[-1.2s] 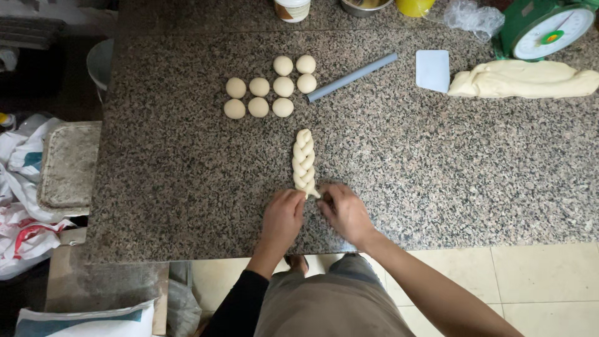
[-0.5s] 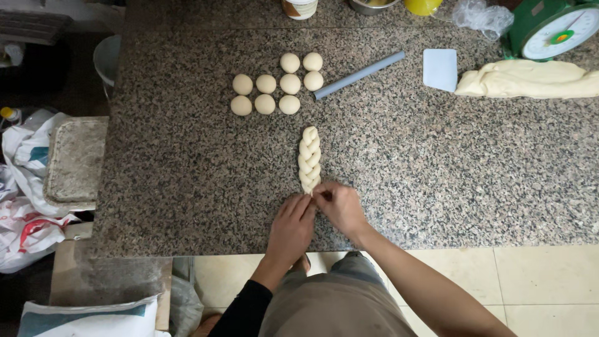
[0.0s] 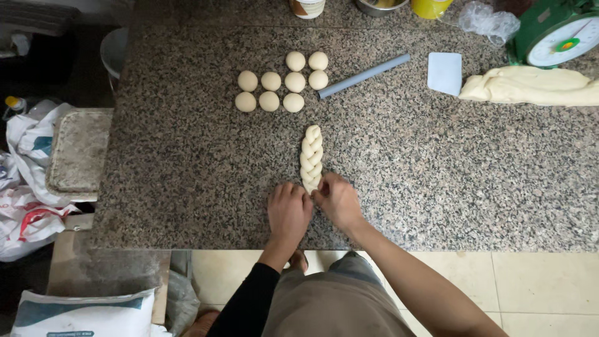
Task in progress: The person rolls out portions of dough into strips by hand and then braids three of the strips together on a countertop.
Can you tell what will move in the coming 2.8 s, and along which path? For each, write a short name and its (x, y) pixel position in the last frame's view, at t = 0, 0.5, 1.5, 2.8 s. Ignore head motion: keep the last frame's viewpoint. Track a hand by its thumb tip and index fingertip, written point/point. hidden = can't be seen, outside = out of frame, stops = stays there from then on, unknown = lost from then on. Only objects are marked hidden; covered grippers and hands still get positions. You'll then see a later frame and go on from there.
braided dough loaf: (312, 159) (312, 159) (308, 155) (319, 189)
left hand: (308, 196)/(303, 198) (316, 211)/(315, 193) (302, 132)/(305, 120) (319, 193)/(327, 176)
right hand: (315, 194)/(324, 190) (324, 195)/(320, 189) (317, 191)/(320, 183) (357, 185)/(347, 183)

